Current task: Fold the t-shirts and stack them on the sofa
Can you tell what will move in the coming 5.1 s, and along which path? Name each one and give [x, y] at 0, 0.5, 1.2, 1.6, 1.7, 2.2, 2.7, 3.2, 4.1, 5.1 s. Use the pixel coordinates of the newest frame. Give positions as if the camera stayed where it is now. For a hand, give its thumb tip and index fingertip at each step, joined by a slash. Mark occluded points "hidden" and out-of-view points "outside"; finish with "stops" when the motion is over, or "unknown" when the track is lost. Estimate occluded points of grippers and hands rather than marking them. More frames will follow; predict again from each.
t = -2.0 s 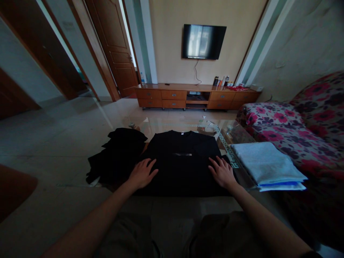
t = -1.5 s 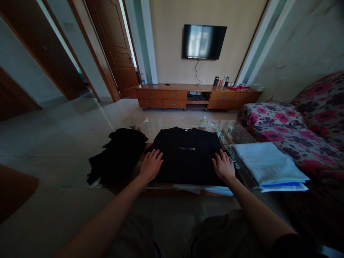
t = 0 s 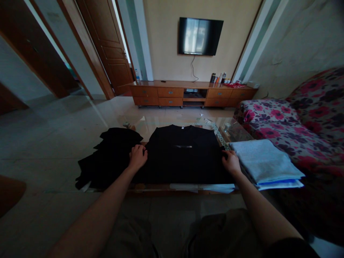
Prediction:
left hand: [146, 151]/[145, 151] [167, 180]/[167, 182] [153, 156]/[155, 156] [146, 157]/[148, 149] [146, 156]/[148, 150] [148, 157]/[149, 148] [148, 157]/[150, 149] [150, 157]/[153, 152] [152, 158]/[151, 147] [156, 199]/[167, 178]
right hand: [224, 157]/[222, 151] [227, 160]/[223, 150] [227, 163]/[220, 158] [229, 160]/[222, 152] [225, 154]/[219, 146] [170, 143]/[173, 142] [172, 141]/[174, 140] [159, 133]/[162, 133] [150, 133]/[153, 128] [231, 181]/[224, 167]

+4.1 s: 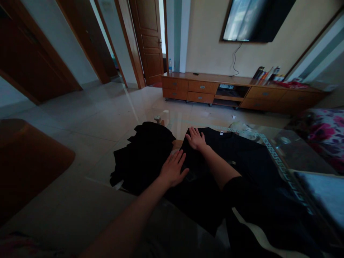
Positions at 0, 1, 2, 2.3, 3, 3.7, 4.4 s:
black t-shirt: [226, 172] [230, 180] [242, 187] [240, 185] [228, 172] stops
left hand: [188, 169]/[188, 154] [196, 234]/[215, 212] [186, 176]/[185, 169] [176, 161]/[175, 159] [177, 158]/[183, 150] [176, 161]/[184, 147] [179, 160]/[176, 153]
right hand: [187, 135]/[190, 129] [317, 247]/[300, 216] outside/[341, 214] outside/[343, 198] [304, 190]/[290, 181] [293, 191]/[289, 177] [293, 194]/[303, 184]

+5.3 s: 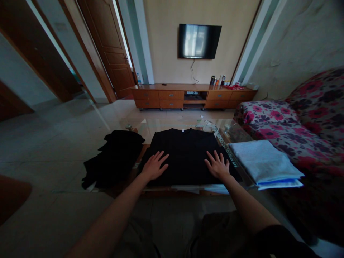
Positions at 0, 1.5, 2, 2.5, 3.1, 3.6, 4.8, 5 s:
black t-shirt: [184, 157] [184, 157] [184, 157] [184, 157] [184, 157] [184, 162] [186, 169] [186, 170]
left hand: [167, 165]/[169, 156] [179, 168]/[179, 157] [158, 168]/[155, 157] [155, 172]/[149, 160] [153, 154]/[147, 148] [155, 137]/[151, 135] [144, 169]/[148, 168] [143, 171]/[148, 171]
right hand: [206, 160]/[209, 153] [179, 166]/[180, 158] [212, 166]/[213, 156] [220, 171]/[225, 159] [222, 156]/[229, 150] [213, 138]/[213, 133] [229, 170]/[226, 169] [229, 171]/[225, 170]

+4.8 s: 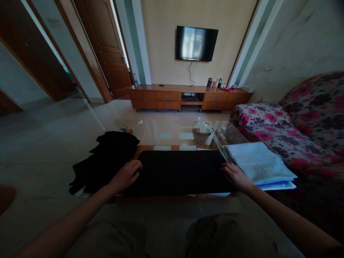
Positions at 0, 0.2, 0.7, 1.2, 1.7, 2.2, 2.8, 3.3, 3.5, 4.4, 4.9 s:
left hand: [137, 173]/[141, 171] [136, 175]/[141, 174] [157, 186]/[162, 181] [163, 189]/[163, 188] [176, 160]/[176, 152] [177, 164]/[179, 153] [161, 161]/[151, 151] [152, 159]/[145, 150] [159, 161]/[158, 152] [176, 178]/[176, 164] [162, 166]/[160, 156]
right hand: [225, 173]/[221, 172] [225, 174]/[221, 173] [203, 186]/[199, 177] [196, 178]/[200, 181] [182, 156]/[181, 148] [179, 163]/[178, 153] [200, 161]/[204, 152] [205, 159]/[213, 151] [202, 161]/[207, 152] [182, 173]/[185, 160] [197, 161]/[199, 153]

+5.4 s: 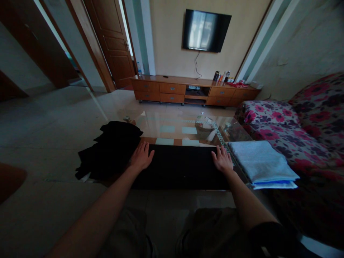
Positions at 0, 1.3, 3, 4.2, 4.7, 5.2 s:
left hand: [153, 152]/[148, 143] [153, 154]/[153, 153] unknown
right hand: [213, 153]/[218, 147] [192, 154]/[190, 151] [192, 156]/[191, 150] [199, 161]/[197, 156] [201, 162]/[202, 157] [198, 159]/[205, 155]

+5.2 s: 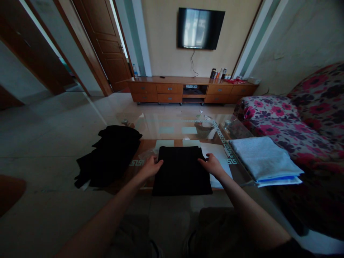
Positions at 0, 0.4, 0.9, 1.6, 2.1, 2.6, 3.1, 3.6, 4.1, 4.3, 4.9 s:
black t-shirt: [182, 170] [183, 174] [186, 177] [188, 179] [185, 142] [183, 163] [183, 165] [181, 171] stops
right hand: [199, 159]/[206, 155] [195, 159]/[195, 161] [203, 159]/[200, 156] [203, 155]/[200, 157] [208, 155]/[204, 147] [200, 181]/[200, 173] [191, 164]/[192, 153] [188, 159]/[192, 148] [181, 164]/[182, 152] [179, 168]/[180, 156] [189, 163]/[193, 154]

